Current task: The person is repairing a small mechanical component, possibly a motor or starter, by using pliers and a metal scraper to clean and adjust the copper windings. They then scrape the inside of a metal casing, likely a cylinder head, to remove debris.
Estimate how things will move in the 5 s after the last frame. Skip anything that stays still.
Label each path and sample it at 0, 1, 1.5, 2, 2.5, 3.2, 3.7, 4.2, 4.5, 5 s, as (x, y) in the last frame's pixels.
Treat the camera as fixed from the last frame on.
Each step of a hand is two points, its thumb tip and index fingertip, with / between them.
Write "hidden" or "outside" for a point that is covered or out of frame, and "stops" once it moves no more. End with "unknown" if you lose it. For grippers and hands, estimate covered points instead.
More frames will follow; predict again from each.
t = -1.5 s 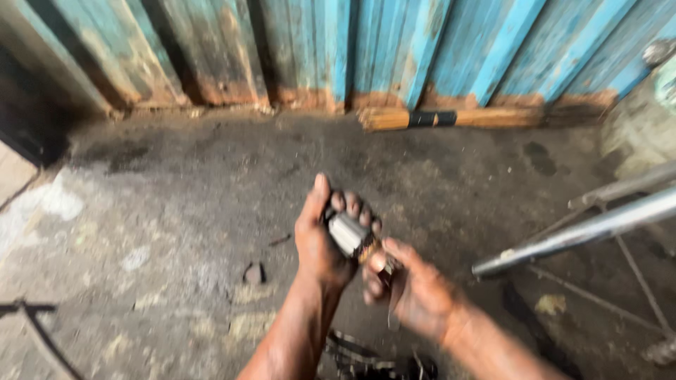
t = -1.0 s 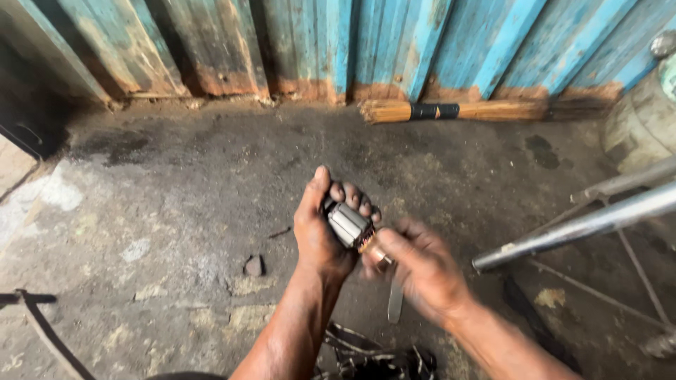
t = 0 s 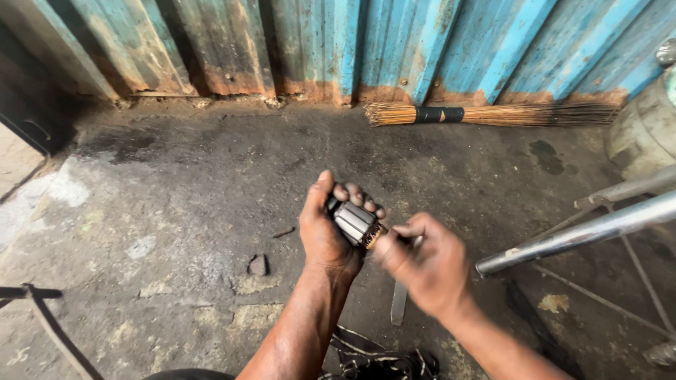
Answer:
motor armature with copper commutator: (358, 225) (361, 235) (364, 233) (363, 236) (369, 234) (379, 241) (372, 246) (384, 230) (378, 256) (381, 247)
reddish-brown sandpaper piece: (383, 276) (391, 275) (392, 277) (389, 282) (400, 253) hidden hidden hidden hidden hidden
left hand: (322, 176)/(339, 196) (319, 178)/(344, 207) (340, 177)/(351, 201) (336, 175)/(350, 201) (330, 183)/(347, 206) (341, 186)/(365, 214) (332, 200)/(354, 220) (360, 185)/(372, 195) (369, 196)/(371, 235) (353, 194)/(361, 219)
right hand: (383, 243)/(392, 242) (392, 235)/(385, 255) (395, 233)/(372, 247) (395, 242)/(376, 254) (377, 263)/(387, 234) (390, 262)/(397, 264) (383, 259)/(390, 264) (395, 257)/(404, 262) (380, 283)/(390, 290) (379, 271)/(387, 276)

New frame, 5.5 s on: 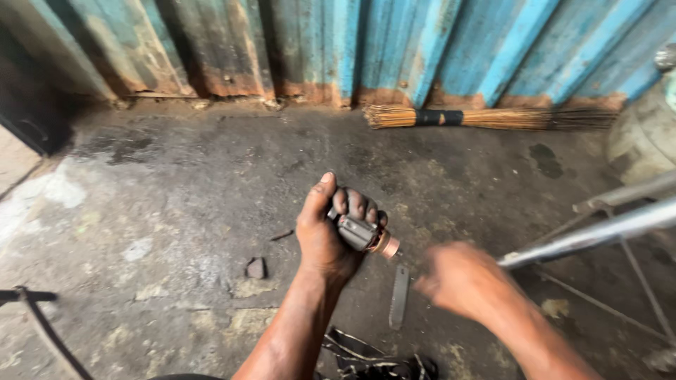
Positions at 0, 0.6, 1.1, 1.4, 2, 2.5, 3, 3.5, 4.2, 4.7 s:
motor armature with copper commutator: (362, 234) (382, 239) (366, 249) (403, 285) (401, 275) (381, 249) (378, 237) (347, 224) (358, 216) (361, 233)
reddish-brown sandpaper piece: hidden hidden (417, 241) (401, 368) hidden hidden hidden hidden (416, 249) hidden
left hand: (324, 177)/(338, 208) (354, 180)/(364, 212) (326, 208)/(342, 225) (394, 213)/(388, 259) (401, 206)/(394, 246) (353, 199)/(363, 222) (346, 184)/(365, 205) (321, 180)/(332, 198) (330, 172)/(352, 182) (317, 167)/(373, 177)
right hand: (397, 284)/(407, 256) (383, 258)/(389, 261) (386, 256)/(390, 257) (398, 304)/(402, 311) (391, 310)/(397, 318) (383, 274)/(389, 273) (393, 248)/(400, 258) (415, 309)/(415, 294) (408, 303)/(399, 294) (388, 279)/(379, 266)

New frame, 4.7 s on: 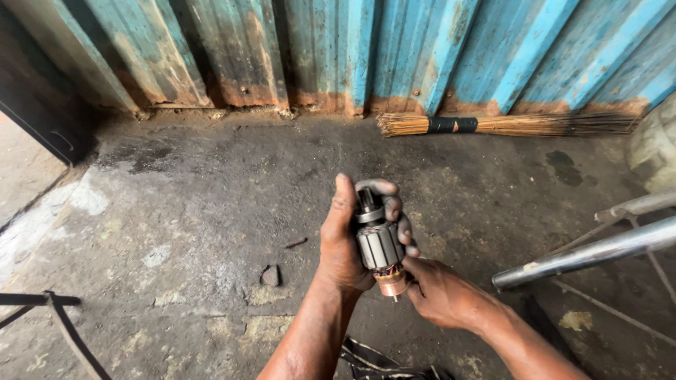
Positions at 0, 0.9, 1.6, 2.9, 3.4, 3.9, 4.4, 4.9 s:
motor armature with copper commutator: (379, 245) (363, 232) (394, 241) (383, 233) (393, 240) (390, 237) (386, 235) (380, 232)
flat hacksaw blade scraper: (426, 315) (451, 318) hidden hidden (497, 296) (467, 278) (459, 285) (452, 290)
black striped rag: (389, 366) (395, 341) (413, 324) outside stops
left hand: (336, 179)/(391, 189) (323, 196)/(339, 203) (354, 197)/(376, 210) (366, 195)/(386, 205) (377, 211)/(391, 193) (369, 207)/(372, 186) (366, 208)/(365, 185) (359, 207)/(357, 186)
right hand: (404, 292)/(394, 277) (429, 246)/(420, 245) (416, 251)/(405, 270) (393, 265)/(383, 244) (449, 276)/(417, 264) (425, 258)/(428, 244) (416, 261)/(419, 252) (411, 268)/(413, 263)

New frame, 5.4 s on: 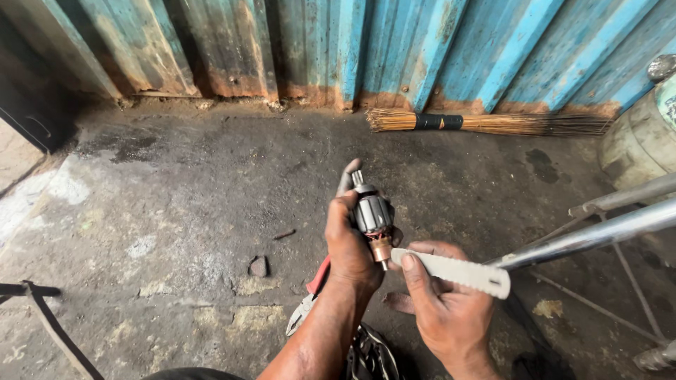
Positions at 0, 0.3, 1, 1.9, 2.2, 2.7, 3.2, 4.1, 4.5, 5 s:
flat hacksaw blade scraper: (451, 270) (444, 259) (443, 259) (438, 257) (429, 281) (434, 259) (435, 257) (483, 231) (440, 262) (427, 269)
left hand: (351, 195)/(356, 159) (354, 199)/(355, 167) (357, 207)/(357, 176) (355, 203)/(358, 172) (351, 208)/(352, 182) (349, 202)/(353, 173) (348, 204)/(356, 174) (339, 190)/(344, 160) stops
right hand: (411, 264)/(412, 249) (407, 251)/(411, 236) (402, 247)/(409, 248) (400, 248)/(406, 250) (393, 250)/(402, 252) (393, 249)/(399, 254) (395, 248)/(401, 252) (438, 230)/(433, 222) (409, 252)/(407, 238) (400, 253)/(404, 248)

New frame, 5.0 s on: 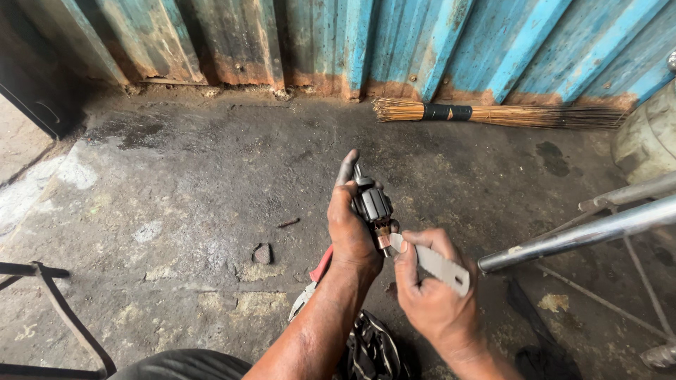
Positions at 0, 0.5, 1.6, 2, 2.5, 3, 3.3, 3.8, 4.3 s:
motor armature with copper commutator: (375, 206) (377, 209) (377, 211) (367, 208) (367, 214) (369, 221) stops
flat hacksaw blade scraper: (431, 263) (433, 256) (427, 255) (419, 244) (418, 240) (423, 242) (420, 248) (417, 253) (415, 258)
left hand: (351, 185)/(352, 153) (354, 186)/(359, 157) (352, 186)/(362, 160) (345, 189)/(354, 169) (345, 193)/(355, 172) (349, 200)/(356, 180) (355, 206)/(360, 185) (356, 205)/(360, 194) (354, 206)/(358, 193)
right hand: (404, 246)/(408, 240) (405, 249)/(410, 243) (399, 244)/(405, 239) (394, 241)/(399, 240) (391, 236)/(395, 235) (396, 240)/(400, 236) (394, 242)/(397, 238) (390, 245)/(393, 244) (390, 247)/(399, 248)

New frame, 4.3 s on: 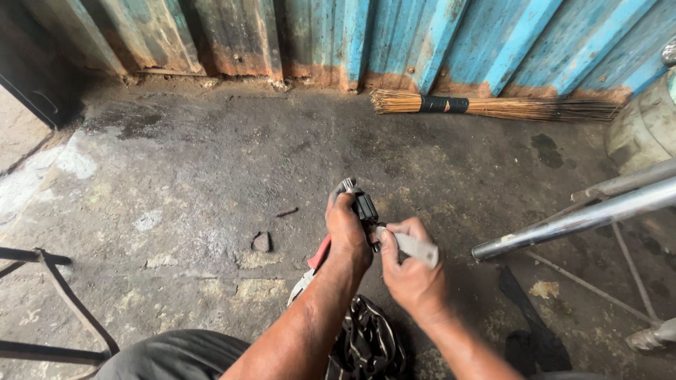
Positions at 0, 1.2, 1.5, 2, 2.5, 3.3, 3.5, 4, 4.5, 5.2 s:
motor armature with copper commutator: (365, 210) (369, 213) (372, 213) (366, 202) (373, 196) stops
flat hacksaw blade scraper: (408, 244) (411, 244) (409, 244) (456, 221) (432, 238) (427, 245) stops
left hand: (350, 196)/(354, 184) (353, 194)/(359, 181) (355, 194)/(361, 183) (345, 186)/(359, 164) (359, 183)/(363, 158) stops
right hand: (384, 233)/(392, 235) (385, 231)/(390, 234) (386, 229)/(393, 232) (428, 219)/(420, 218) (407, 231)/(405, 218) (402, 236)/(401, 229) (398, 237)/(400, 228) (398, 232)/(401, 228) (396, 234)/(399, 229) (397, 236)/(397, 231)

